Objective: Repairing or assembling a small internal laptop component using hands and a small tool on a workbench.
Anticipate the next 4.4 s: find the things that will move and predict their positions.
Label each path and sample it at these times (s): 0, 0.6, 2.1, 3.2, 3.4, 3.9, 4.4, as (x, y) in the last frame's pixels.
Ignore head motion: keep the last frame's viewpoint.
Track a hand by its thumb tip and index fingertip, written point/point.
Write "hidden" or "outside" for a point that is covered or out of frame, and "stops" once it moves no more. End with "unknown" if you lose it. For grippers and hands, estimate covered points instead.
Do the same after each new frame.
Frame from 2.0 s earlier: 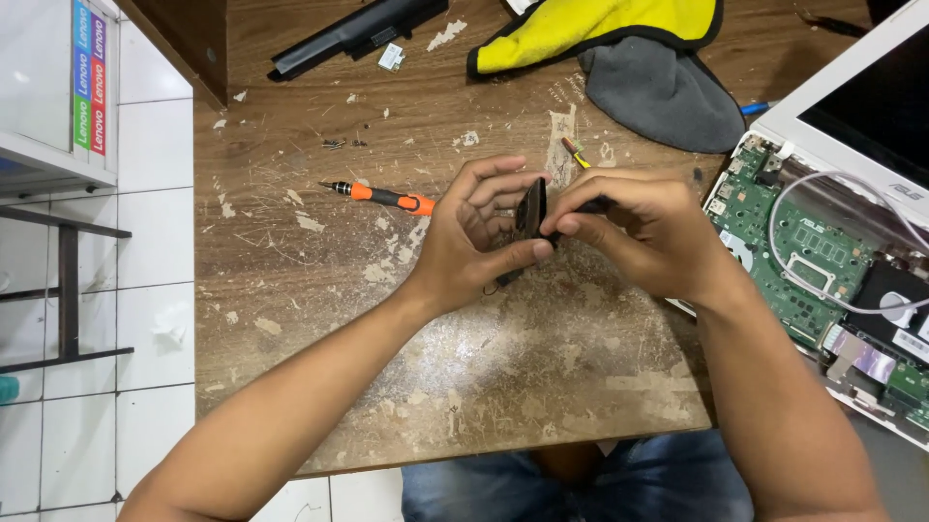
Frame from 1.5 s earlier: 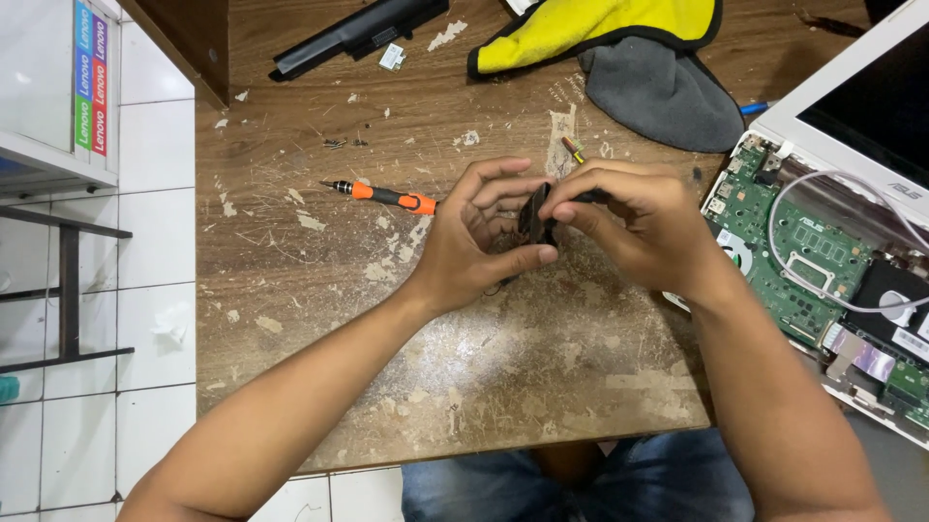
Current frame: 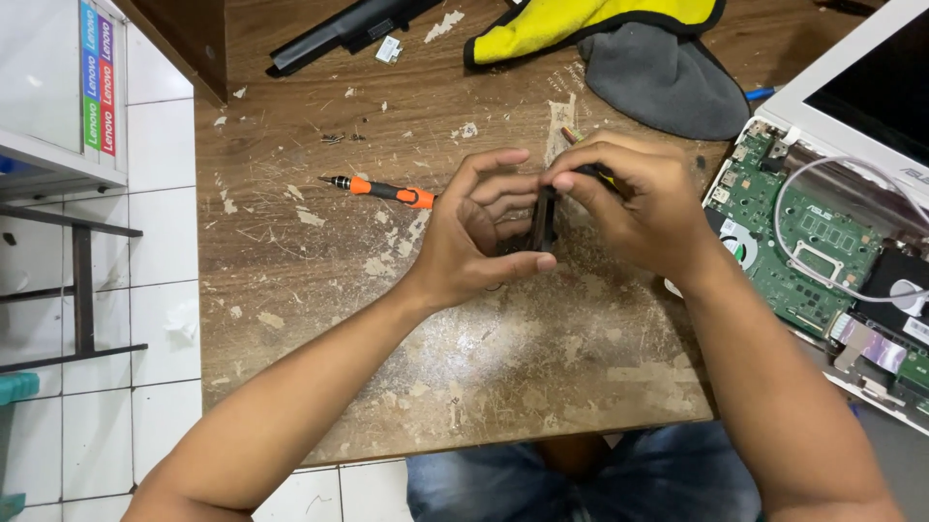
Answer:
small black laptop speaker module: (543, 219) (535, 200) (539, 207) (536, 204) (535, 203) (546, 224) (538, 209)
thin black hand tool: (589, 173) (578, 191) (586, 196) (584, 195) (585, 198) (588, 179) (580, 189)
left hand: (556, 265)/(527, 155) (542, 239)/(511, 147) (550, 253)/(522, 153) (548, 244)/(517, 152) (548, 242)/(517, 152) (561, 273)/(534, 162) (551, 250)/(520, 153)
right hand: (554, 172)/(548, 178) (543, 189)/(533, 197) (545, 196)/(539, 210) (540, 197)/(536, 208) (544, 202)/(538, 217) (546, 178)/(540, 178) (541, 188)/(537, 197)

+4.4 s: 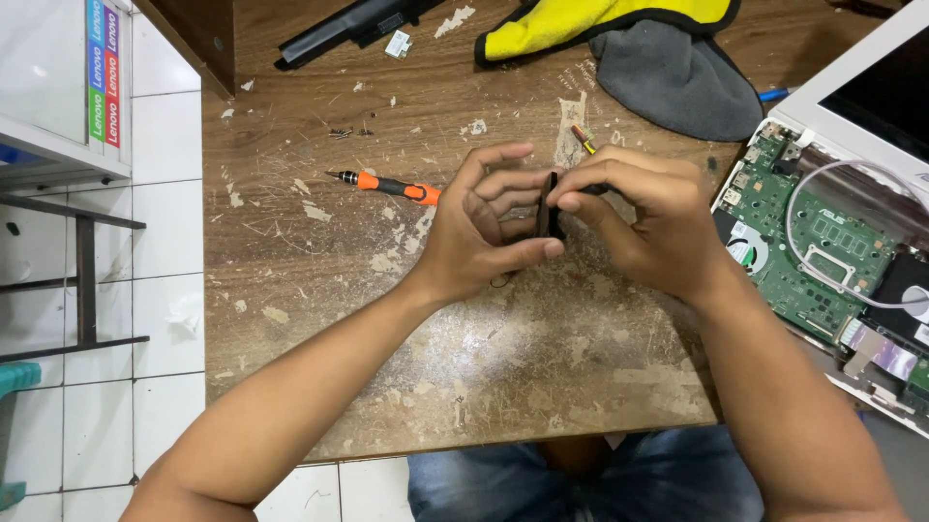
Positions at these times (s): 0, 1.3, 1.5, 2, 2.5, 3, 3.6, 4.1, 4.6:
right hand: (554, 186)/(549, 195) (564, 169)/(559, 172) (556, 184)/(548, 186) (557, 180)/(551, 183) (556, 182)/(550, 189) (559, 182)/(555, 182) (560, 185)/(551, 188) (564, 181)/(556, 182) (557, 193)/(549, 196)

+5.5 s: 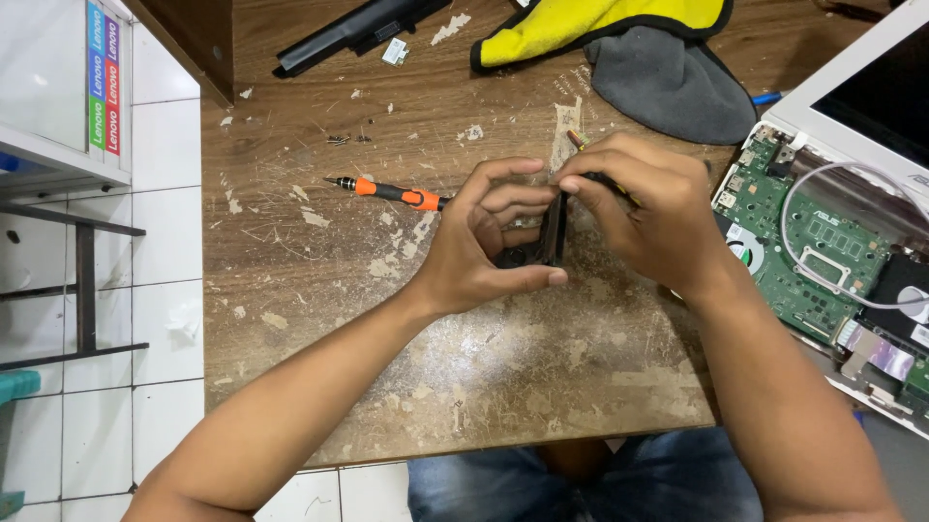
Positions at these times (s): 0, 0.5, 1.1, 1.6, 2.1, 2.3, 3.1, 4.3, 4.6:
small black laptop speaker module: (555, 226) (543, 210) (545, 209) (556, 230) (548, 228) (549, 228) (539, 207) (551, 228) (542, 211)
thin black hand tool: (599, 180) (588, 196) (601, 206) (596, 177) (608, 165) (607, 169) (586, 215) (596, 183) (593, 202)
left hand: (567, 279)/(542, 166) (556, 250)/(525, 156) (557, 253)/(529, 155) (565, 283)/(544, 164) (567, 279)/(548, 167) (567, 282)/(555, 177) (558, 258)/(545, 170) (561, 277)/(554, 184) (556, 255)/(546, 172)
right hand: (559, 178)/(553, 174) (549, 198)/(543, 202) (557, 212)/(551, 224) (557, 176)/(552, 172) (583, 155)/(576, 164) (575, 161)/(570, 169) (548, 225)/(535, 234) (558, 188)/(548, 187) (550, 211)/(538, 217)

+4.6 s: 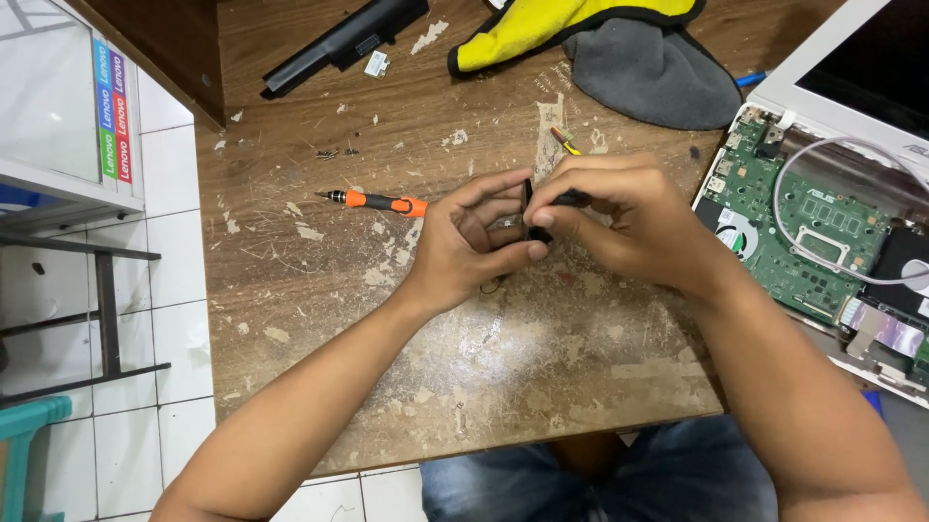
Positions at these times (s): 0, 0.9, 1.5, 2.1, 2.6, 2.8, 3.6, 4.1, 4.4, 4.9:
small black laptop speaker module: (528, 210) (542, 231) (524, 208) (538, 231) (527, 208) (526, 205) (537, 224) (540, 231) stops
thin black hand tool: (570, 199) (575, 175) (566, 212) (569, 182) (562, 199) (569, 207) (566, 189) (568, 180) stops
left hand: (544, 253)/(529, 171) (552, 284)/(534, 166) (544, 257)/(515, 152) (556, 280)/(534, 161) (543, 251)/(513, 156) (538, 244)/(516, 158) (549, 260)/(541, 183) (551, 279)/(537, 169) stops
right hand: (529, 210)/(518, 217) (538, 176)/(527, 175) (527, 224)/(516, 231) (534, 188)/(521, 186) (525, 205)/(512, 205) (528, 215)/(514, 219) (529, 192)/(516, 196) (534, 183)/(523, 181) stops

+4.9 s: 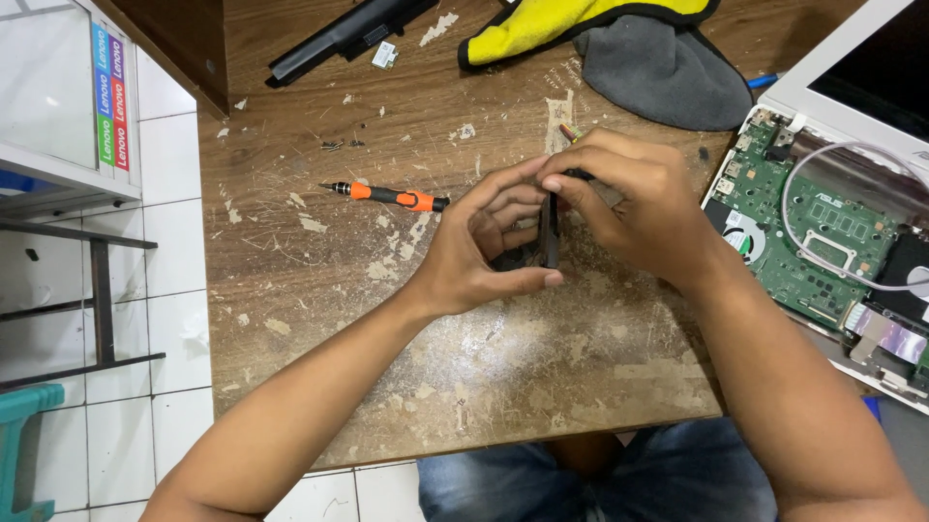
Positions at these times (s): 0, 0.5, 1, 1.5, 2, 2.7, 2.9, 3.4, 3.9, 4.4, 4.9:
small black laptop speaker module: (550, 229) (548, 234) (547, 228) (533, 204) (533, 203) (548, 219) (548, 221) (549, 222) (529, 213) (531, 212) (519, 206)
thin black hand tool: (579, 174) (584, 160) (583, 165) (583, 174) (580, 190) (575, 179) (569, 181) (576, 173) (572, 188) (584, 166) (563, 194)
left hand: (560, 282)/(546, 158) (564, 282)/(536, 147) (564, 281)/(542, 154) (542, 238)/(536, 157) (548, 241)/(540, 168) (555, 252)/(545, 184) (555, 258)/(543, 188) (560, 265)/(536, 158) (562, 258)/(528, 156) (565, 254)/(526, 165) (557, 243)/(518, 162)
right hand: (543, 174)/(534, 173) (559, 167)/(545, 173) (546, 166)/(538, 163) (542, 181)/(534, 184) (547, 197)/(539, 208) (542, 192)/(531, 188) (535, 189)/(520, 183) (540, 178)/(536, 174) (538, 207)/(528, 202) (549, 176)/(548, 170) (535, 209)/(526, 206)

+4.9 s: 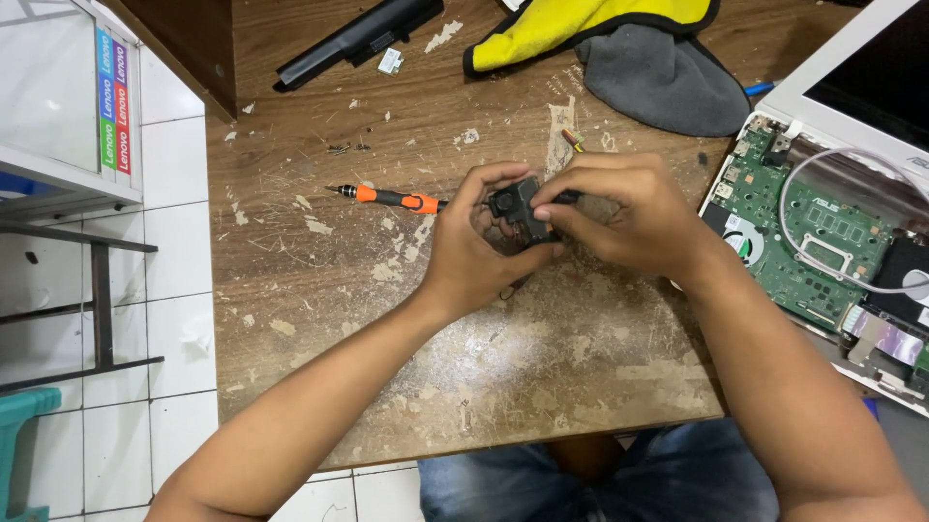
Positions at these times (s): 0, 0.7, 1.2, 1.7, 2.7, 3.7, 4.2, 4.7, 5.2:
thin black hand tool: (568, 197) (568, 196) (567, 198) (574, 181) (573, 184) (565, 208) (573, 216) (587, 205) (589, 200)
left hand: (561, 245)/(523, 166) (562, 245)/(520, 166) (556, 237)/(517, 159) (564, 269)/(537, 169) (557, 249)/(521, 151) (566, 256)/(518, 156) (569, 253)/(513, 157) (563, 243)/(504, 160) (556, 233)/(500, 156)
right hand: (540, 212)/(531, 208) (541, 211)/(528, 205) (535, 215)/(525, 212) (544, 187)/(536, 179) (545, 189)/(534, 182) (537, 222)/(528, 216) (546, 230)/(539, 234) (554, 222)/(544, 220) (550, 215)/(543, 209)

